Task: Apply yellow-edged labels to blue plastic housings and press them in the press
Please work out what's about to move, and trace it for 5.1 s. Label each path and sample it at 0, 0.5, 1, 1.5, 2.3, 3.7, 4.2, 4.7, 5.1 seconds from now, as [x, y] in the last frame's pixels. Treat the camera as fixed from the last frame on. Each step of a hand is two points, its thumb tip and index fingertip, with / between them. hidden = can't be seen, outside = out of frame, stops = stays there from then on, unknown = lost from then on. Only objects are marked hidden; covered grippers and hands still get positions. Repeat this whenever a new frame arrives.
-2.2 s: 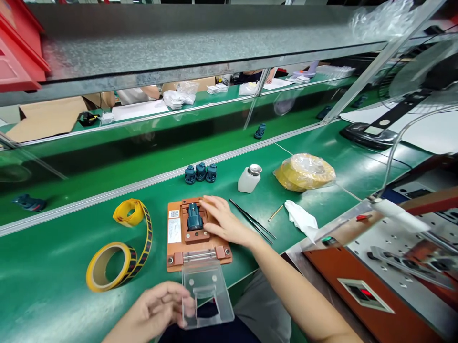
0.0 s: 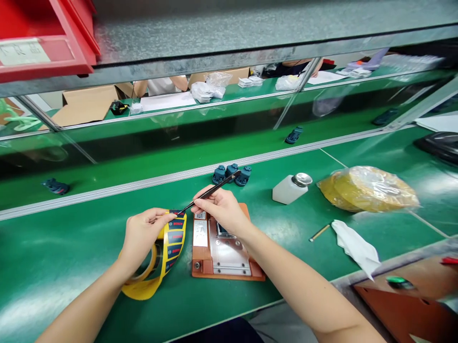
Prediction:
black tweezers: [209, 192] [254, 194] [254, 198] [253, 199] hidden [274, 219] [289, 233] stops
yellow label roll with loose strip: [152, 262] [143, 251] [146, 248] stops
clear hinged jig cover: [230, 249] [230, 249] [230, 249] [230, 249] [230, 249] [241, 284] [233, 307] stops
small dark label with red lettering: [176, 214] [226, 225] [227, 228] [227, 228] hidden [226, 228] stops
left hand: [173, 211]/[170, 215] [175, 197]/[163, 188] [231, 280]/[233, 254] [229, 277]/[232, 253] [233, 276]/[233, 250] [227, 287]/[242, 289] [216, 325]/[242, 324] [219, 321]/[243, 326] [221, 334]/[236, 321]
right hand: [194, 200]/[196, 199] [239, 203]/[240, 204] [242, 207]/[241, 208] [240, 208]/[240, 209] unknown

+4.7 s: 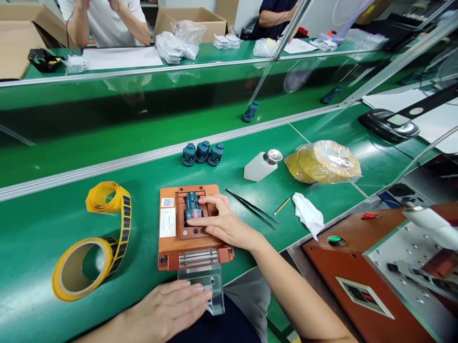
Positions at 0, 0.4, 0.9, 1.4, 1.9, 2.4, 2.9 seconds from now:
blue plastic housing: [192, 208] [192, 210] [218, 214] [255, 219] [256, 225] [223, 236] [220, 225]
small dark label with red lettering: [194, 214] [193, 217] [221, 223] [239, 232] [261, 242] hidden hidden
left hand: [185, 310]/[209, 307] [188, 321]/[202, 308] [214, 194]/[210, 178] [251, 209]/[241, 187] [255, 213]/[246, 191] [235, 200]/[221, 210] [225, 191]/[215, 200]
right hand: [203, 224]/[190, 220] [197, 208]/[196, 195] [211, 239]/[221, 208] [253, 235]/[248, 222] [266, 221]/[251, 230] [241, 231]/[214, 236] unknown

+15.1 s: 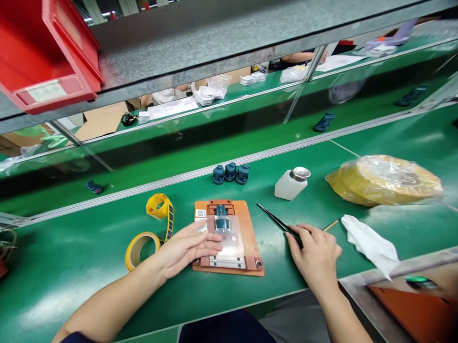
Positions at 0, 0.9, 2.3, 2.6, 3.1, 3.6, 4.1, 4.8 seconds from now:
black tweezers: [278, 221] [250, 193] [245, 193] [250, 195] [248, 197] stops
small dark label with red lettering: hidden [168, 213] [221, 222] stops
left hand: [207, 230]/[212, 222] [167, 212]/[165, 208] [180, 204]/[171, 195] [202, 240]/[202, 224] [225, 275]/[232, 254] [226, 273]/[232, 255] [229, 269]/[232, 247] [229, 266]/[233, 232]
right hand: [290, 233]/[291, 227] [239, 194]/[235, 193] [227, 204]/[233, 203] [233, 207]/[239, 207] [232, 207]/[238, 207] stops

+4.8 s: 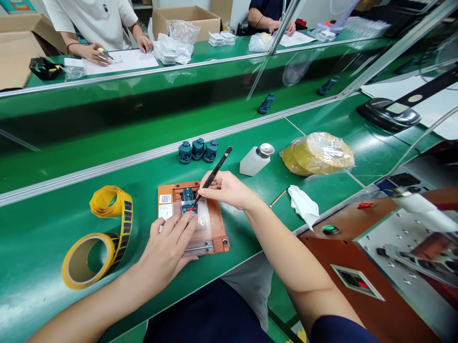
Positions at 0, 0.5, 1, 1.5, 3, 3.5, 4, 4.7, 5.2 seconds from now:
blue plastic housing: [188, 200] [188, 200] [188, 200] [188, 200] [210, 198] [211, 205] [198, 215] [203, 208] [219, 203]
black tweezers: [213, 176] [241, 193] [253, 206] stops
clear hinged jig cover: [193, 226] [193, 231] [198, 279] [198, 279] [199, 287] stops
small dark label with red lettering: [189, 209] [189, 209] [190, 209] [190, 209] hidden [217, 219] hidden hidden [225, 214]
left hand: [196, 250]/[200, 218] [190, 248]/[183, 226] [184, 303]/[202, 292] [180, 279]/[193, 265] [207, 193]/[205, 183] [205, 197]/[206, 187] [205, 188]/[203, 200] [204, 187]/[203, 193] [238, 222]/[219, 181]
right hand: [198, 191]/[203, 187] [246, 206]/[244, 202] [210, 223]/[196, 216] [200, 217]/[187, 212] [217, 219]/[219, 205] [225, 209]/[223, 217] [216, 210]/[198, 225] [203, 237]/[204, 199] [224, 228]/[233, 200]

